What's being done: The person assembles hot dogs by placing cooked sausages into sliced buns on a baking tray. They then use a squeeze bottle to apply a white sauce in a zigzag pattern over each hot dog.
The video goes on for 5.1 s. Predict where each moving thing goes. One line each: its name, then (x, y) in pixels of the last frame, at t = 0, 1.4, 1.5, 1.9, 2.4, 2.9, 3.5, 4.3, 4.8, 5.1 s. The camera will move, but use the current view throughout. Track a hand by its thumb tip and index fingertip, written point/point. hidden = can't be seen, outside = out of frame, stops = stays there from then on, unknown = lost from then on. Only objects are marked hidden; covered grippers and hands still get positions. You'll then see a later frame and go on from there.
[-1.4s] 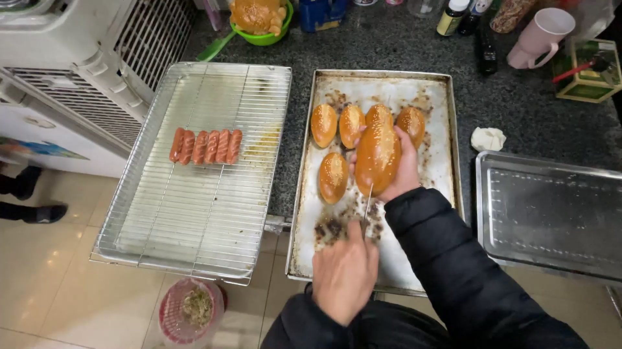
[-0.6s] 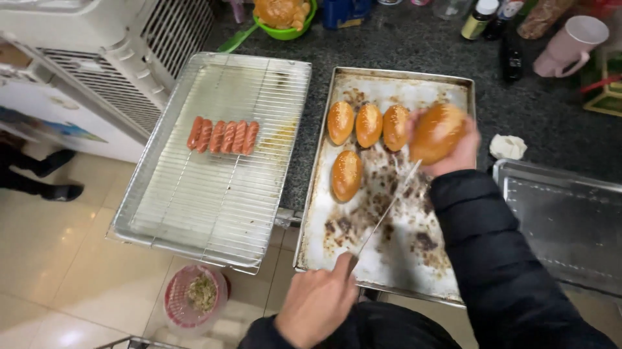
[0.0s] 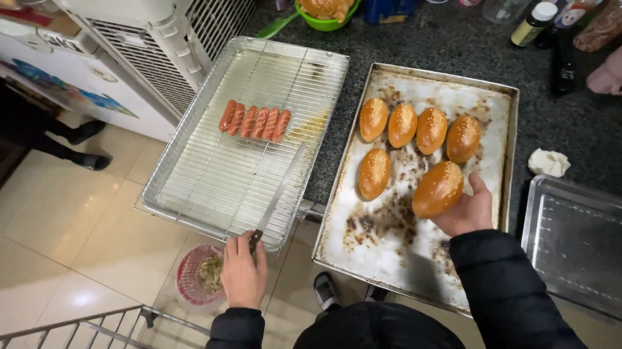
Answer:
long knife with dark handle: (273, 202) (279, 208) (277, 219) stops
oval sesame bun: (437, 190) (405, 199) (404, 198) (403, 202) (411, 217) (407, 220) (413, 213) stops
scored cooked sausage: (282, 126) (282, 126) (282, 126) (282, 126) (285, 120) (317, 143) (341, 194) (308, 219) (237, 307) outside
left hand: (260, 245)/(252, 236) (252, 240)/(244, 228) (254, 216)/(248, 207) (281, 132)/(275, 117) (280, 131)/(276, 127) (315, 155)/(312, 152) (342, 212)/(334, 207) (309, 235)/(303, 237) (238, 317)/(248, 322) outside
right hand: (472, 173)/(440, 168) (425, 186)/(409, 181) (424, 187)/(410, 183) (421, 192)/(407, 190) (414, 210)/(422, 206) (412, 212)/(425, 207) (349, 198)/(355, 197) (332, 212)/(329, 212) (289, 220)/(298, 237) (222, 272)/(228, 283)

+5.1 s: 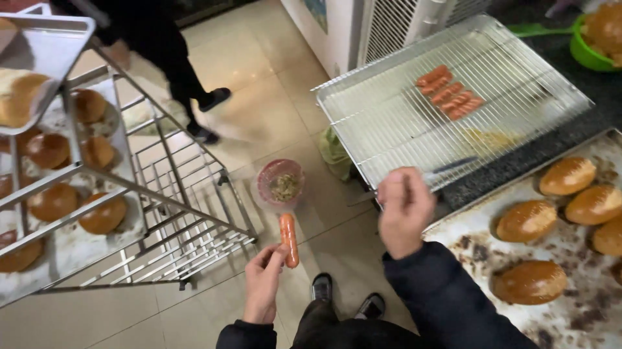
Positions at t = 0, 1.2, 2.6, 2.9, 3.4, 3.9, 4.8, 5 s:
oval sesame bun: (530, 282) (530, 282) (525, 280) (529, 287) (535, 304) (532, 307) (538, 302) (539, 299)
scored cooked sausage: (289, 240) (405, 254) hidden hidden (471, 255) (465, 254) (562, 301) (558, 299)
left hand: (286, 246)/(292, 248) (398, 262)/(392, 259) (512, 278)/(504, 246) (527, 295)/(534, 255) (454, 257)/(447, 239) (449, 261)/(442, 249) (546, 314)/(530, 299) (539, 309)/(531, 293)
right hand: (391, 175)/(384, 187) (589, 339)/(594, 341) (537, 280)/(542, 281) (530, 294)/(536, 283) (552, 306)/(553, 305) (549, 307)/(550, 308) (548, 313)/(551, 299) (553, 312)/(554, 299)

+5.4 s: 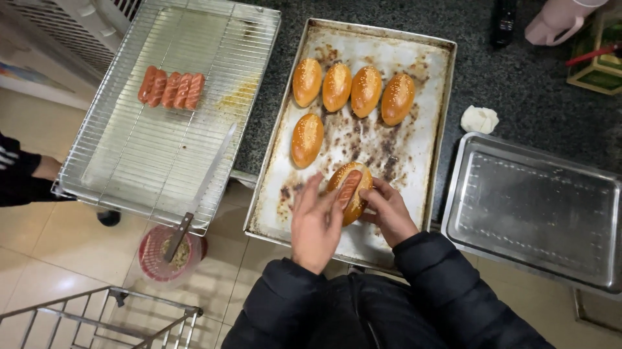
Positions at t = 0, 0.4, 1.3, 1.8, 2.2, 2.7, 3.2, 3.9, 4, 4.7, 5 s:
oval sesame bun: (350, 193) (387, 197) (404, 188) stops
scored cooked sausage: (348, 190) (387, 195) (411, 188) stops
scored cooked sausage: (194, 91) (194, 91) (194, 91) (194, 91) (194, 91) (192, 80) (216, 118) (230, 192) (228, 192) (231, 197) (243, 192)
left hand: (336, 201)/(340, 192) (373, 193)/(366, 186) (379, 202)/(368, 189) (203, 159)/(195, 152) (196, 100)/(184, 94) (190, 97)/(186, 95) (219, 131)/(217, 134) (239, 199)/(236, 206) (234, 205)/(232, 218) (233, 206)/(241, 214) (248, 204)/(250, 208)
right hand: (358, 190)/(361, 179) (394, 189)/(404, 183) (412, 157)/(414, 168) (345, 146)/(362, 139) (315, 130)/(334, 132) (311, 121)/(331, 123) (247, 135)/(229, 109) (264, 193)/(233, 175) (269, 197)/(244, 172) (281, 198)/(280, 188) (276, 182)/(276, 178)

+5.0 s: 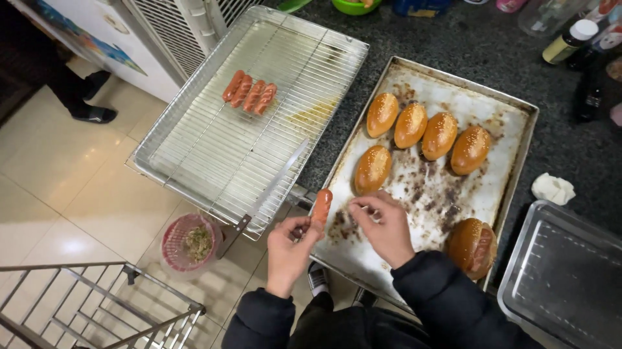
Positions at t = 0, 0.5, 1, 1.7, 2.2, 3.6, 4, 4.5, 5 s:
oval sesame bun: (372, 170) (372, 170) (372, 170) (370, 170) (362, 178) (381, 209) (409, 218) (431, 232) (430, 234)
scored cooked sausage: (320, 211) (325, 205) (313, 203) (312, 211) (336, 197) (393, 206) (414, 215) (440, 230) (444, 229)
left hand: (319, 224)/(319, 228) (327, 218)/(314, 216) (314, 220)/(307, 216) (310, 221)/(315, 233) (331, 210)/(331, 210) (379, 222)/(372, 209) (389, 216)/(382, 209) (424, 236)/(407, 225) (389, 213)/(384, 197)
right hand: (351, 209)/(349, 204) (343, 206)/(336, 202) (342, 219)/(355, 227) (375, 157)/(388, 157) (365, 175)/(372, 166) (386, 211)/(390, 194) (416, 217)/(429, 205) (437, 233)/(446, 220) (479, 149)/(493, 155)

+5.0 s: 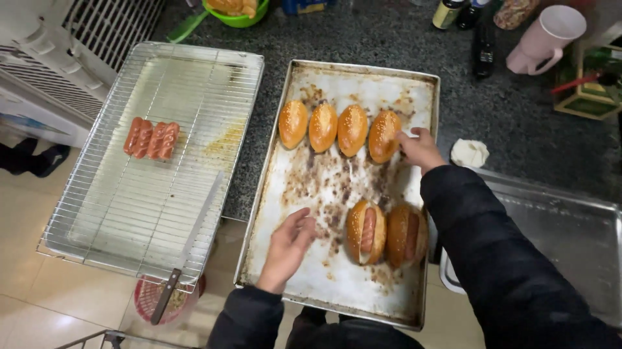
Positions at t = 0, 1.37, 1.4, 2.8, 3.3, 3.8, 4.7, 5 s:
oval sesame bun: (384, 136) (306, 184) (304, 187) (304, 223) (300, 222) (305, 222) (327, 228) (328, 230)
scored cooked sausage: (169, 141) (177, 135) (177, 135) (296, 224) (291, 224) (302, 220) (327, 228) (328, 229)
left hand: (312, 228)/(309, 210) (171, 149)/(166, 150) (172, 150)/(167, 151) (295, 247)/(292, 239) (290, 243)/(281, 234) (277, 236)/(279, 224) (306, 234)/(300, 225) (259, 216)/(256, 199)
right hand: (394, 133)/(412, 133) (296, 183)/(316, 175) (293, 186)/(314, 178) (304, 233)/(309, 204) (304, 231)/(308, 206) (304, 225)/(318, 198) (334, 212)/(344, 195) (363, 137)/(380, 129)

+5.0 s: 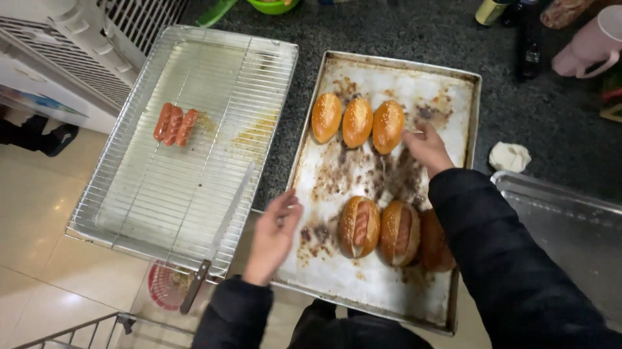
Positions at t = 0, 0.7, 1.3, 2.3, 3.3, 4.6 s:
oval sesame bun: (388, 126) (388, 127) (384, 143) (377, 148) (377, 142) (318, 211)
scored cooked sausage: (187, 127) (189, 117) (215, 117) (254, 189) (271, 222) (319, 218)
left hand: (298, 209)/(292, 191) (189, 124)/(179, 122) (198, 124)/(197, 121) (253, 199)/(251, 195) (270, 228)/(273, 232) (320, 227)/(320, 227)
right hand: (400, 133)/(416, 126) (383, 114)/(406, 117) (390, 121)/(406, 112) (318, 196)/(328, 201) (378, 128)/(384, 134) (331, 217)/(329, 186)

